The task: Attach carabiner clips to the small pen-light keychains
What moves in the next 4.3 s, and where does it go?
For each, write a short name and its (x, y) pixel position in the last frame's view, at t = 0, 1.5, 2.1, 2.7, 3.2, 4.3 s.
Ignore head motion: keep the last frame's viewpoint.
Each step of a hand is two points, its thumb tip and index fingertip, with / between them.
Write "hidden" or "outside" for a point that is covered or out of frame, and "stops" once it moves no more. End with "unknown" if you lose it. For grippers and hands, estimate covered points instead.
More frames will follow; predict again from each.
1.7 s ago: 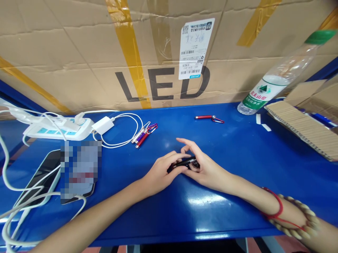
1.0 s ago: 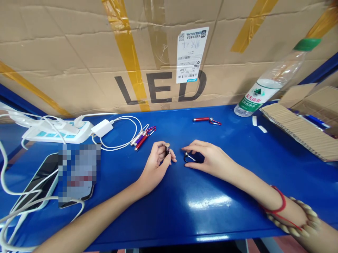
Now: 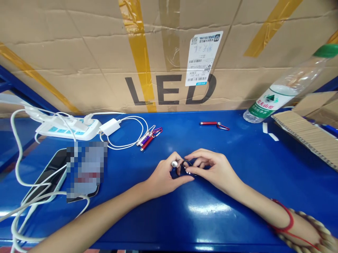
black pen-light: (174, 169) (168, 164) (174, 167) (171, 167) (176, 166) (180, 170)
black carabiner clip: (186, 166) (185, 160) (188, 153) stops
left hand: (193, 177)/(182, 169) (188, 166)/(171, 164) (192, 176)/(180, 169) (192, 174)/(176, 166) (183, 166)/(182, 165) (187, 170)/(194, 167)
right hand: (187, 169)/(184, 160) (190, 166)/(182, 164) (191, 160)/(183, 153) (189, 171)/(182, 167) (194, 157)/(190, 154) (193, 171)/(194, 174)

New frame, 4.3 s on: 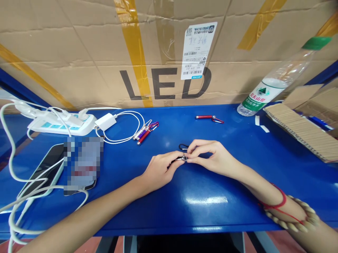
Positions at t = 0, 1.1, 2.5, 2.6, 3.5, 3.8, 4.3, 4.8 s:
black pen-light: (175, 161) (176, 161) (168, 149) (168, 149) (174, 159) (175, 158) (173, 153) (174, 154)
small silver end cap: (185, 158) (184, 160) (193, 173) (193, 173) (193, 173) (193, 173) (195, 174) (192, 155)
left hand: (182, 160)/(189, 157) (182, 161)/(189, 152) (173, 149)/(175, 144) (174, 148)/(175, 144) (182, 158)/(189, 154) (182, 157)/(189, 154) (176, 153)/(185, 148) (178, 155)/(185, 147)
right hand: (188, 160)/(189, 164) (184, 160)/(191, 164) (199, 166)/(197, 159) (201, 170)/(198, 161) (186, 156)/(184, 148) (185, 156)/(185, 151) (193, 182)/(189, 175) (187, 161)/(188, 156)

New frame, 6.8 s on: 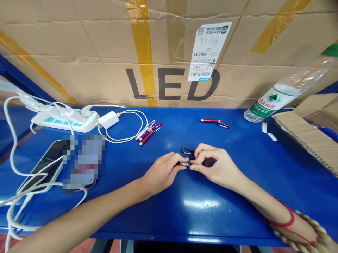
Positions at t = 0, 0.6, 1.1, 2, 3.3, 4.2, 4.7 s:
black pen-light: (180, 164) (180, 162) (180, 161) (172, 155) (176, 158) (174, 156) (181, 160)
black carabiner clip: (187, 151) (187, 151) (187, 151) (184, 159) (192, 149) (189, 151) (188, 157)
small silver end cap: (189, 164) (188, 162) (187, 160) (175, 151) (183, 156) (181, 152) (188, 160)
left hand: (184, 165)/(188, 165) (184, 164)/(189, 160) (182, 161)/(191, 157) (180, 156)/(177, 156) (182, 160)/(185, 159) (180, 157)/(183, 151) (183, 162)/(187, 158)
right hand: (189, 164)/(197, 169) (189, 162)/(194, 166) (188, 160)/(193, 158) (188, 165)/(183, 162) (196, 154)/(187, 145) (193, 157)/(184, 144) (187, 174)/(183, 148)

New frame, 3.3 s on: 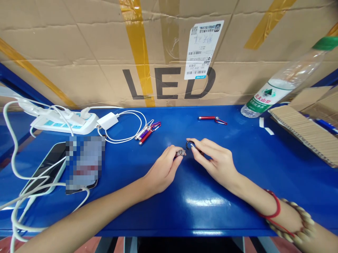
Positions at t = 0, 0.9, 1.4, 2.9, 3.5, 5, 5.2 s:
black pen-light: (176, 155) (174, 153) (180, 157) (176, 156) (182, 160) (188, 157) (189, 157)
black carabiner clip: (190, 145) (187, 147) (186, 152) (189, 159) (196, 163) (205, 161) (205, 162)
small silver end cap: (182, 153) (180, 149) (187, 157) (185, 154) (190, 159) (199, 157) (200, 157)
left hand: (181, 157)/(184, 156) (180, 154)/(182, 148) (182, 159)/(187, 154) (181, 155)/(181, 154) (179, 158)/(185, 152) (174, 148)/(178, 146) (174, 149)/(179, 147)
right hand: (195, 150)/(186, 142) (192, 153)/(182, 141) (186, 169)/(181, 144) (194, 149)/(193, 136) (185, 162)/(176, 156) (185, 161)/(181, 158) (185, 161)/(181, 158)

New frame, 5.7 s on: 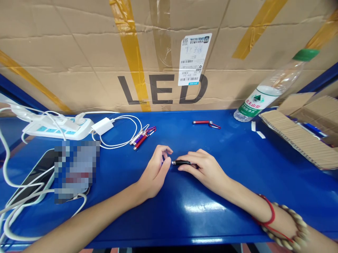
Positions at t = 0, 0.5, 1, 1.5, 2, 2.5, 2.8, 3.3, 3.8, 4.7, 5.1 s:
black pen-light: (182, 162) (183, 163) (183, 164) (182, 163) (181, 162) (181, 168) (179, 166) (178, 157) (193, 135) (200, 126) (199, 125)
black carabiner clip: hidden hidden hidden hidden hidden (194, 171) (193, 169) (203, 154) (210, 142) hidden hidden
right hand: (179, 167)/(175, 163) (178, 169)/(176, 164) (177, 170)/(176, 165) (178, 169)/(175, 163) (178, 167)/(175, 163) (176, 172)/(175, 168) (176, 171)/(173, 165) (183, 160)/(174, 150) (203, 140)/(201, 143) (210, 134)/(205, 132) (210, 134)/(206, 130)

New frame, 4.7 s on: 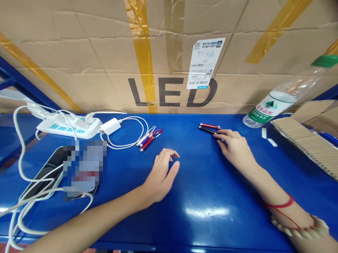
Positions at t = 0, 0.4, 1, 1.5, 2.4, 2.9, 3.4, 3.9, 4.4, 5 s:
red pen-light with carabiner: (147, 143) (147, 143) (151, 141) (166, 159) (178, 165) (180, 170) (180, 163) (184, 167) (192, 160) (191, 161)
left hand: (177, 161)/(179, 159) (176, 163)/(176, 156) (172, 159)/(167, 145) (173, 164)/(181, 153) (179, 167)/(183, 163) (183, 171)/(184, 169) (182, 165)/(182, 163) (184, 169)/(187, 165) (173, 162)/(174, 147) (170, 154)/(173, 149)
right hand: (219, 139)/(212, 137) (219, 139)/(214, 134) (195, 155)/(189, 152) (190, 160)/(183, 154) (187, 170)/(180, 156) (186, 174)/(185, 172) (193, 162)/(191, 160) (187, 169)/(178, 164) (189, 162)/(184, 158) (187, 165)/(183, 162)

